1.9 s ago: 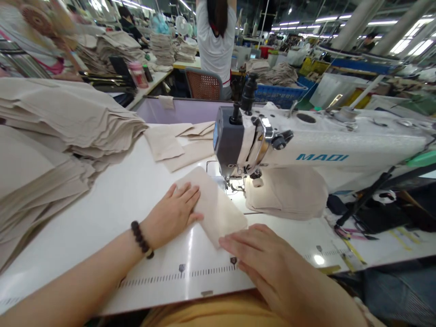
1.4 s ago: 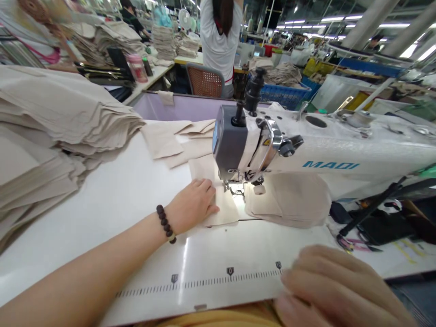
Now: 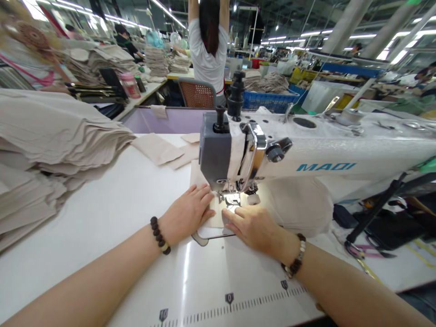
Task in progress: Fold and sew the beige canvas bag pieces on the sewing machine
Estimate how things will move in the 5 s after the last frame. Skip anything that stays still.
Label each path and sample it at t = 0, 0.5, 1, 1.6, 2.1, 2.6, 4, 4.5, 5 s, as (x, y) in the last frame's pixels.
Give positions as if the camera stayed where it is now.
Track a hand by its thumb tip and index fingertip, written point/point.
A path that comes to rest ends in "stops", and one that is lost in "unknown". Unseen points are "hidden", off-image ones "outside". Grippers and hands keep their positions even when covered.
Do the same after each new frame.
folded beige canvas piece: (213, 202) (213, 201) (208, 196) (204, 191) (200, 183) (200, 182) (173, 211) (176, 196) (176, 192)
left hand: (215, 209)/(215, 200) (215, 209)/(216, 200) (213, 226)/(214, 231) (215, 219)/(216, 219) (216, 210)/(219, 205) (215, 210)/(218, 204) (212, 227)/(221, 228) (211, 212)/(221, 205) (208, 208)/(217, 200)
right hand: (227, 225)/(226, 218) (228, 225)/(229, 220) (227, 232)/(228, 227) (225, 225)/(225, 216) (226, 220)/(224, 211) (226, 219)/(224, 211) (234, 226)/(227, 225) (235, 219)/(224, 210) (234, 219)/(223, 210)

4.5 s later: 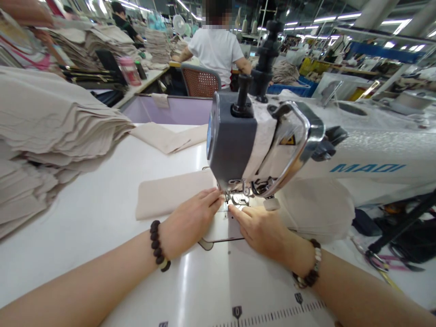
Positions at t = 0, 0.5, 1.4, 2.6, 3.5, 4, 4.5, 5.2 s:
folded beige canvas piece: (178, 193) (176, 190) hidden (213, 204) (210, 196) (207, 194) (204, 183) (199, 173)
right hand: (243, 220)/(230, 210) (242, 220)/(229, 210) (243, 224)/(233, 220) (241, 228)/(233, 222) (242, 223)/(230, 215) (244, 235)/(235, 234) (243, 224)/(228, 208) (242, 223)/(229, 209)

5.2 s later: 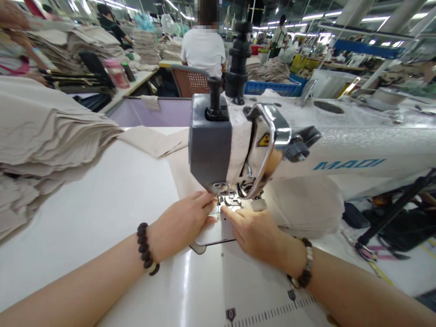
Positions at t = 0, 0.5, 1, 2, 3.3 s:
folded beige canvas piece: (187, 177) (161, 236) (159, 225) (161, 195) (169, 149)
left hand: (216, 219)/(217, 210) (217, 250)/(220, 250) unknown
right hand: (236, 224)/(222, 210) (238, 242)/(230, 240) (237, 241)/(230, 240) (239, 222)/(224, 208) unknown

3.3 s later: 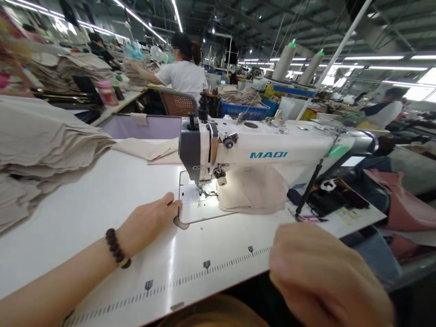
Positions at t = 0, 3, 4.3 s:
folded beige canvas piece: (252, 189) (178, 272) (169, 252)
right hand: (262, 264)/(253, 253) outside/(219, 275) (219, 245)/(215, 238)

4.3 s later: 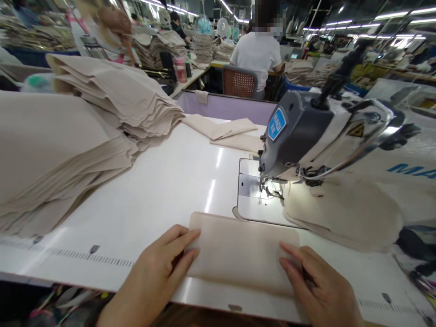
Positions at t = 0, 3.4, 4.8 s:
folded beige canvas piece: (242, 253) (238, 248) (232, 239)
left hand: (193, 247)/(202, 235) (198, 237)/(200, 225) (207, 270)/(217, 253)
right hand: (288, 262)/(279, 248) (287, 249)/(281, 239) (245, 256)/(244, 231)

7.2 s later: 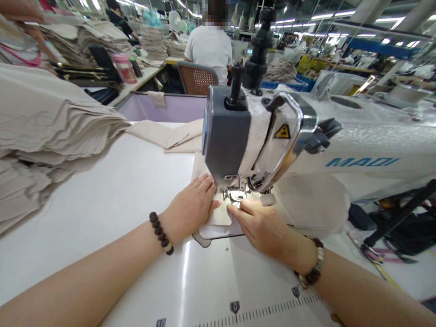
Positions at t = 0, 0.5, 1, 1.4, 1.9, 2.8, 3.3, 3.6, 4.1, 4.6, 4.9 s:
folded beige canvas piece: (213, 193) (206, 190) (202, 177) (201, 176) (171, 218) (171, 214) (174, 192) (175, 190) (171, 185) (192, 203) (207, 216)
left hand: (219, 201)/(214, 197) (218, 226)/(221, 229) unknown
right hand: (240, 216)/(231, 214) (237, 228)/(232, 225) (238, 216)/(228, 206) (238, 215)/(229, 207) (238, 223)/(234, 222) (235, 237)/(233, 231) (233, 218)/(227, 206) (233, 218)/(228, 208) (233, 219)/(227, 208) (234, 220)/(229, 210) (234, 220)/(230, 212)

